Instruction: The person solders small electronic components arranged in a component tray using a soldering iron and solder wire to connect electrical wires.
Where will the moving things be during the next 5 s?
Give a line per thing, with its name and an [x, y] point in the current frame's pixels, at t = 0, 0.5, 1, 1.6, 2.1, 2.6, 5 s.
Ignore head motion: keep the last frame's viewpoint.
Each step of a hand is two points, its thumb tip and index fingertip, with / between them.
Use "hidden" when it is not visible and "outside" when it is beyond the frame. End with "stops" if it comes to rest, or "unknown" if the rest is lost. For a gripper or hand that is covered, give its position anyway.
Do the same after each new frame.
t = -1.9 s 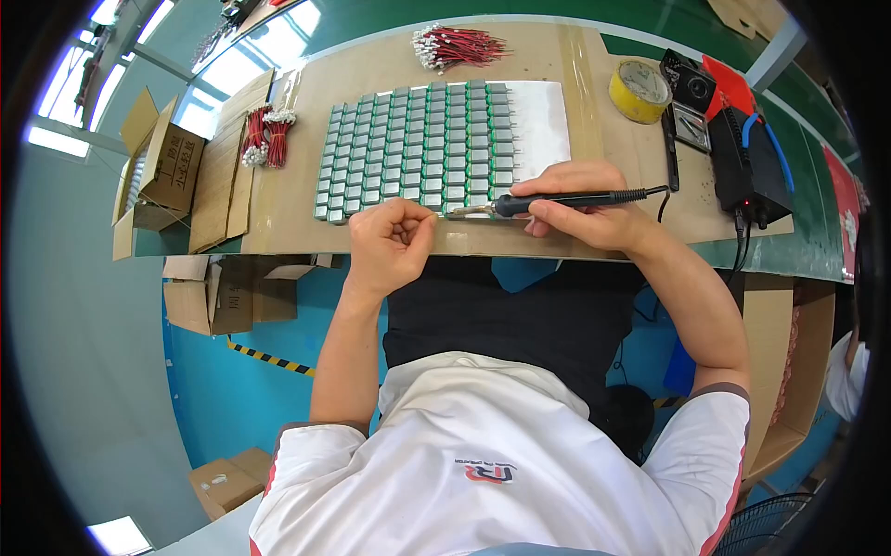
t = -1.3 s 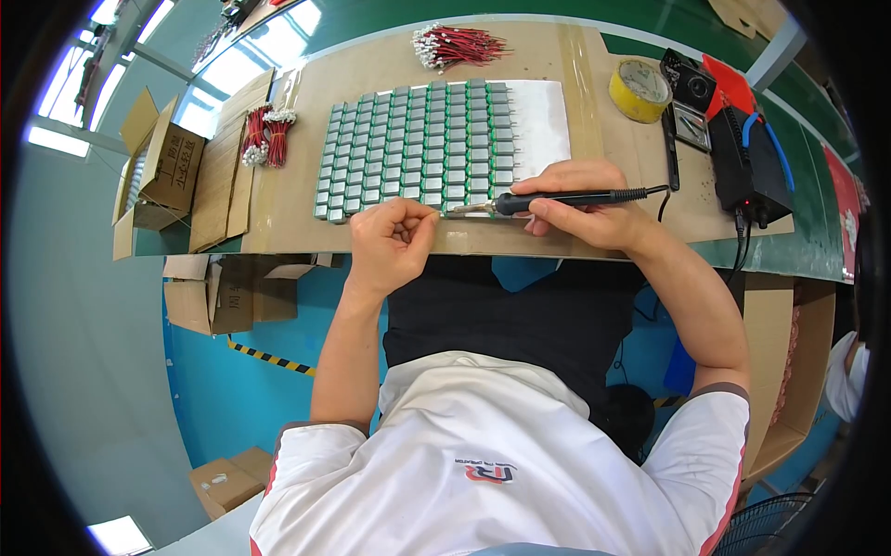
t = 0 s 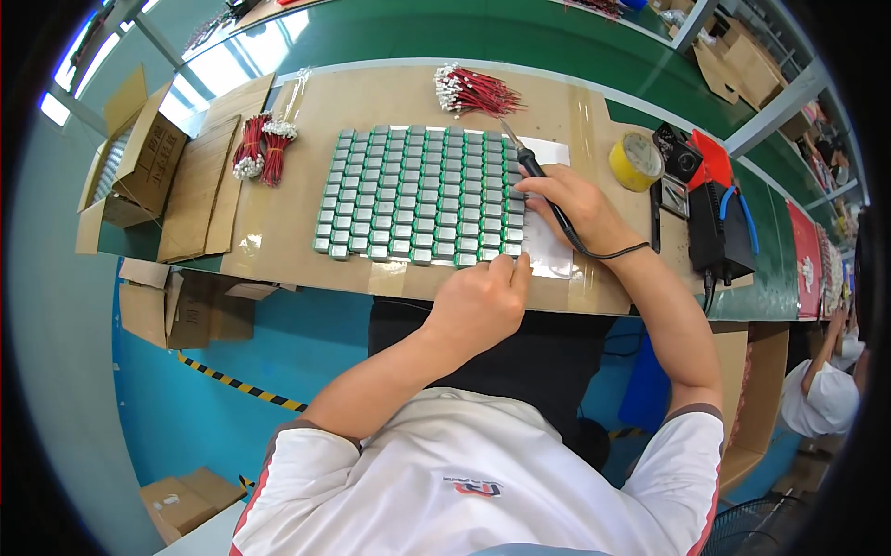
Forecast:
black soldering iron: [548, 197] [546, 192] [545, 190] [546, 223] [577, 193] [598, 138] [564, 146]
thin solder wire: hidden [442, 301] [439, 310] [482, 256] [520, 206] [467, 103] [459, 135]
left hand: [515, 284]/[520, 260] [458, 360]/[450, 289] [422, 320]/[434, 322] [488, 270]/[499, 278] [506, 234]/[508, 217] [462, 110]/[458, 115] [449, 139]/[441, 140]
right hand: [538, 202]/[528, 185] [535, 199]/[527, 181] [531, 200]/[526, 180] [520, 258]/[514, 230] [546, 215]/[548, 200] [580, 135]/[571, 106] [556, 140]/[543, 134]

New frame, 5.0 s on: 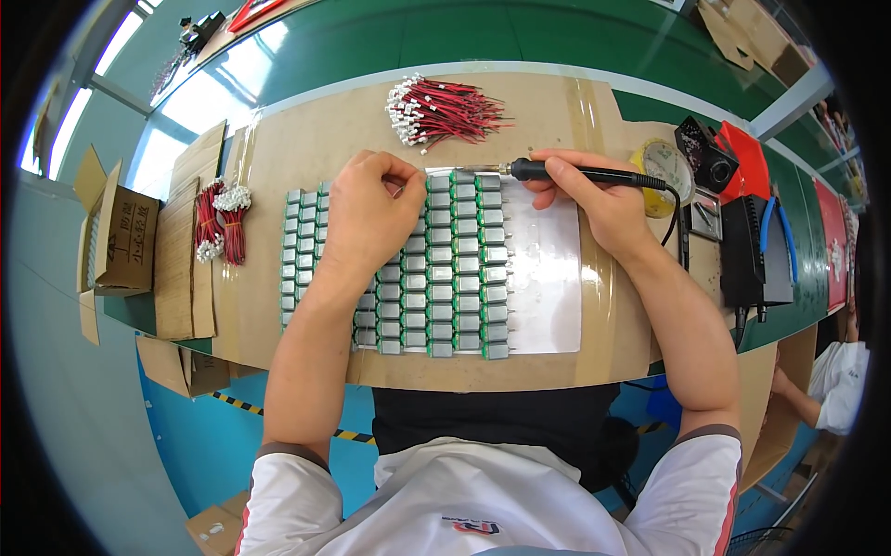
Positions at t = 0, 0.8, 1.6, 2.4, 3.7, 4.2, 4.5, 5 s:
thin solder wire: [430, 171] [431, 171] [432, 171] [433, 171] [436, 183] [438, 175] [425, 150] [426, 177]

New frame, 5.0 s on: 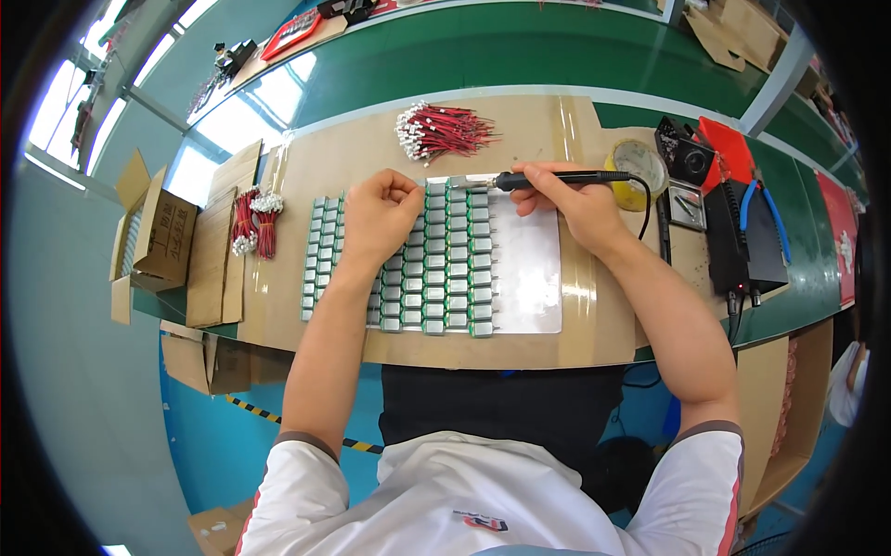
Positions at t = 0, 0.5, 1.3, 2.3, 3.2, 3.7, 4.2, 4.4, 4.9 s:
thin solder wire: [429, 188] [431, 191] [437, 194] [438, 198] [440, 199] [440, 194] [437, 201] stops
left hand: [418, 194]/[414, 195] [423, 195]/[419, 198] [426, 197]/[420, 198] [429, 202]/[423, 205] [431, 205]/[425, 208] [431, 200]/[424, 203] [428, 209]/[424, 209] stops

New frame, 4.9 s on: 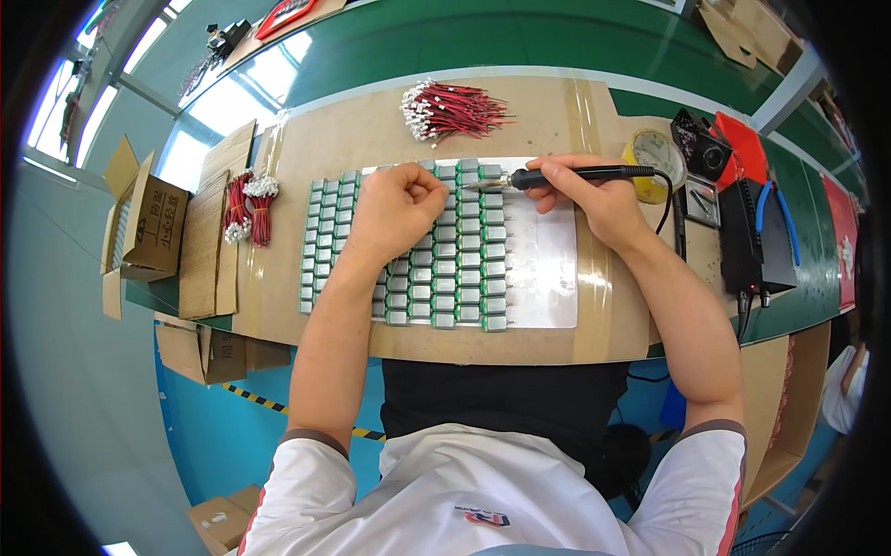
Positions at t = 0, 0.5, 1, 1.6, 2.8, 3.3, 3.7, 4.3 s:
black soldering iron: [562, 175] [569, 171] [576, 166] [570, 190] hidden [568, 192] stops
thin solder wire: [451, 188] [455, 187] [450, 163] [446, 192] [451, 195] [454, 195] [448, 186] [447, 198]
left hand: [439, 193]/[434, 197] [442, 193]/[436, 195] [438, 172]/[432, 171] [433, 196]/[429, 197] [439, 200]/[434, 202] [442, 200]/[436, 204] [443, 189]/[432, 193] [438, 201]/[432, 205]

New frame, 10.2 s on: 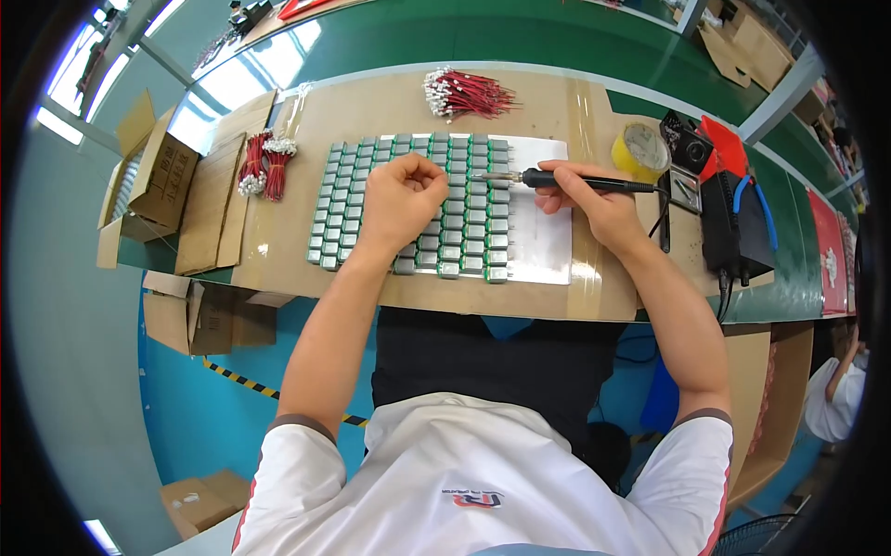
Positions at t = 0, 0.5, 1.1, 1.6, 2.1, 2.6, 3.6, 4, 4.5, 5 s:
thin solder wire: [452, 174] [454, 183] [455, 183] [458, 185] [457, 184] [458, 191] [461, 193] [463, 176] [451, 192] [453, 198]
left hand: [442, 182]/[440, 183] [442, 192]/[442, 191] [444, 192]/[442, 191] [449, 188]/[443, 189] [445, 191]/[443, 190] [445, 196]/[442, 194] [453, 198]/[447, 195] [456, 187]/[453, 183] [440, 194]/[435, 195] [440, 199]/[434, 198]

